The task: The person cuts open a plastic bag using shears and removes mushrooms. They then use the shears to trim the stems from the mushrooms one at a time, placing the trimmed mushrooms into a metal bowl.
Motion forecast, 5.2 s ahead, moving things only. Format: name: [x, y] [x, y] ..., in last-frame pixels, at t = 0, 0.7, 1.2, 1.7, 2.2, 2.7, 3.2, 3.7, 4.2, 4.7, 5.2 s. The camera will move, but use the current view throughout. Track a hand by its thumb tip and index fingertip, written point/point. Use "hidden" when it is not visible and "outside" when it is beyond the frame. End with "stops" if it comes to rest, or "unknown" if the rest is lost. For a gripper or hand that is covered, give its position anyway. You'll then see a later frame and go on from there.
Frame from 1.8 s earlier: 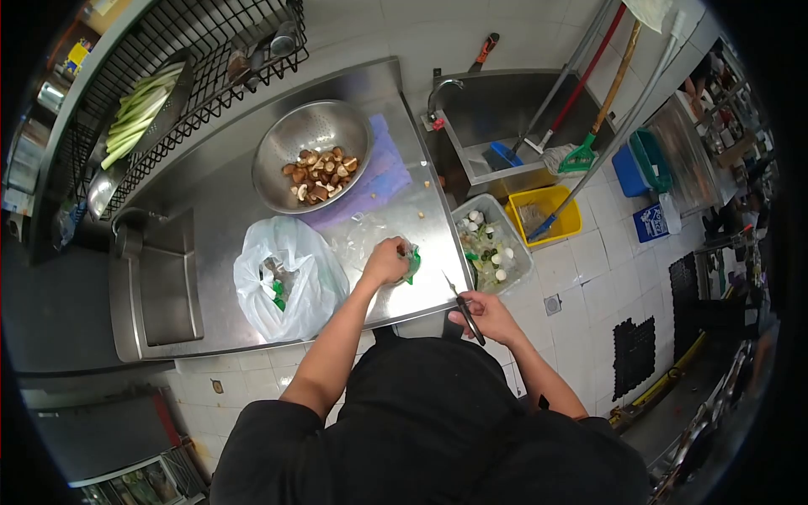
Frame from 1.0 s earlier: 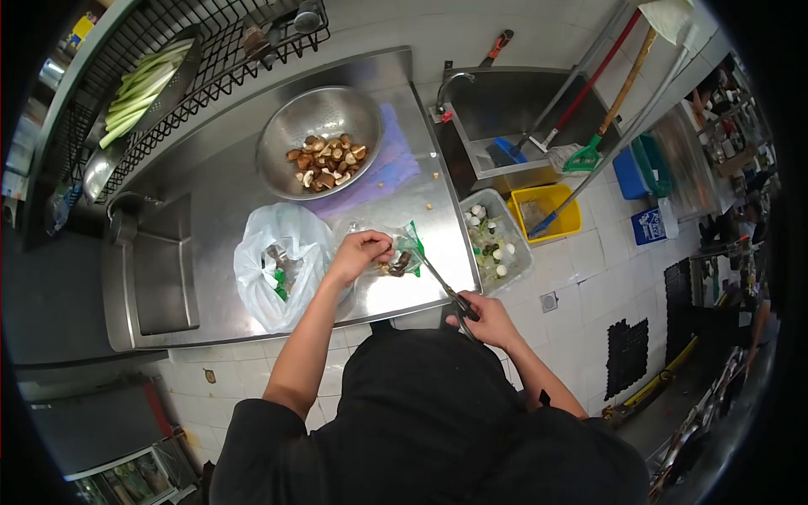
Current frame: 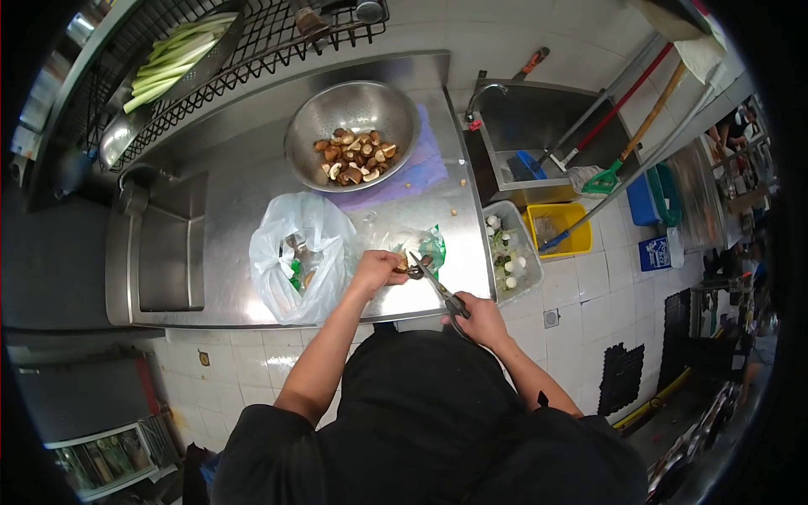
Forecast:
black-handled kitchen shears: [442, 290] [466, 299] [505, 296] [573, 313] [521, 297] [446, 295] [475, 285] [490, 304] [464, 307] [448, 288] [496, 295]
clear and green mushroom packet: [420, 249] [420, 249] [433, 254] [536, 243] hidden hidden hidden hidden hidden hidden hidden
clear and green mushroom packet: hidden hidden hidden hidden hidden [273, 269] [398, 278] [433, 270] [430, 261] [425, 259] [417, 260]
left hand: [396, 257]/[401, 258] [380, 195]/[385, 193] [441, 272]/[422, 243] [536, 255]/[534, 231] [301, 254]/[281, 249] [259, 265]/[257, 267] [366, 252]/[369, 247] [427, 276]/[426, 264] [422, 263]/[423, 260] [412, 272]/[414, 264] [413, 270]/[408, 267]
right hand: [451, 314]/[456, 297] [463, 317]/[471, 303] [497, 315]/[504, 299] [565, 303]/[568, 298] [510, 302]/[515, 287] [437, 311]/[449, 294] [463, 292]/[474, 286] [493, 314]/[484, 306] [478, 315]/[460, 315] [464, 296]/[444, 295] [486, 312]/[484, 291]

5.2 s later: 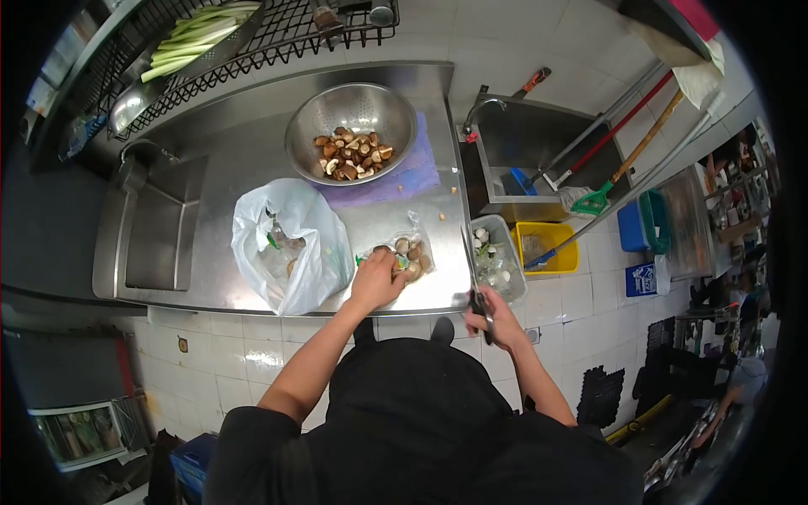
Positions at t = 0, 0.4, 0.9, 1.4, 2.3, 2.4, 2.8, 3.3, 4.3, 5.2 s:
black-handled kitchen shears: [477, 298] [400, 235] [415, 220] [466, 250] [429, 225] [439, 228] [474, 252] [461, 311] [437, 311] [461, 312]
clear and green mushroom packet: [401, 258] [391, 253] [393, 254] [398, 247] [387, 248] stops
left hand: [398, 268]/[392, 265] [399, 260]/[393, 259] [378, 248]/[374, 245] [355, 227]/[347, 228] [352, 236]/[348, 242] [348, 234]/[345, 243] [416, 273]/[405, 268] [423, 284]/[416, 266] [414, 286]/[406, 260] [402, 256]/[401, 254]
right hand: [465, 313]/[466, 294] [410, 255]/[416, 232] [420, 243]/[433, 219] [443, 263]/[455, 260] [434, 249]/[446, 232] [439, 250]/[453, 236] [464, 274]/[480, 258] [461, 335]/[473, 309] [440, 330]/[453, 316] [455, 325]/[458, 319]

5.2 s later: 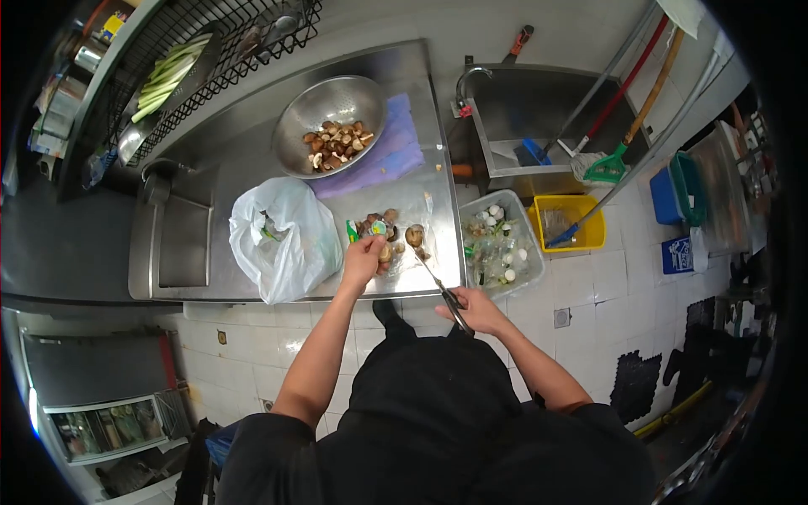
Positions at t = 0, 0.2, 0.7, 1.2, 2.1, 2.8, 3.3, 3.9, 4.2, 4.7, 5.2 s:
black-handled kitchen shears: [446, 294] [429, 291] [341, 190] [399, 189] [458, 277] [432, 276] [422, 279] [392, 243] [357, 188] [432, 194] [429, 272]
brown shiitake mushroom: [385, 254] [381, 237] [319, 142] hidden hidden hidden hidden hidden hidden hidden hidden
brown shiitake mushroom: [414, 235] [414, 235] [414, 235] [414, 235] [424, 231] [385, 234] [384, 244] [371, 198] [331, 148] hidden hidden
left hand: [383, 239]/[386, 237] [382, 241]/[379, 221] [311, 145]/[309, 142] [335, 147]/[340, 146] [420, 237]/[419, 219] [375, 224]/[388, 217] [381, 227]/[387, 237] [364, 199]/[370, 194] [324, 141]/[331, 143] [399, 245]/[404, 240] [380, 239]/[378, 227]
right hand: [435, 308]/[447, 302] [419, 306]/[425, 293] [328, 204]/[344, 208] [383, 194]/[398, 208] [449, 299]/[466, 285] [445, 302]/[448, 266] [431, 302]/[437, 284] [377, 260]/[390, 247] [346, 196]/[359, 199] [423, 215]/[446, 200] [417, 291]/[433, 277]

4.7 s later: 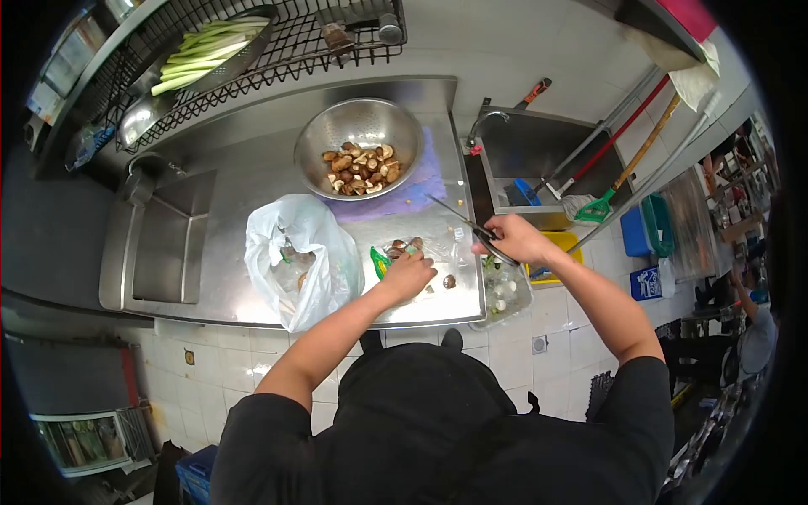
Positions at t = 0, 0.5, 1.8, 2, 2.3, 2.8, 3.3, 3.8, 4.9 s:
black-handled kitchen shears: [477, 230] [459, 301] [449, 299] [446, 305] [450, 311] [464, 317] [472, 309] [435, 254] [464, 306]
clear and green mushroom packet: [394, 258] [410, 264] stops
brown shiitake mushroom: hidden hidden [407, 267] [410, 269] [411, 266] [413, 265] [423, 257] [403, 207] hidden
left hand: [421, 275]/[425, 270] [404, 268]/[402, 256] [410, 248]/[414, 260] [414, 251]/[414, 261] [411, 249]/[413, 256] [424, 267]/[418, 257] [428, 259]/[421, 251] [397, 209]/[392, 207] [418, 258]/[418, 254]
right hand: [472, 248]/[486, 236] [450, 319]/[460, 306] [466, 323]/[465, 292] [459, 328]/[461, 298] [448, 330]/[454, 316] [457, 329]/[461, 319] [465, 324]/[467, 312] [429, 271]/[426, 255] [458, 327]/[467, 308]

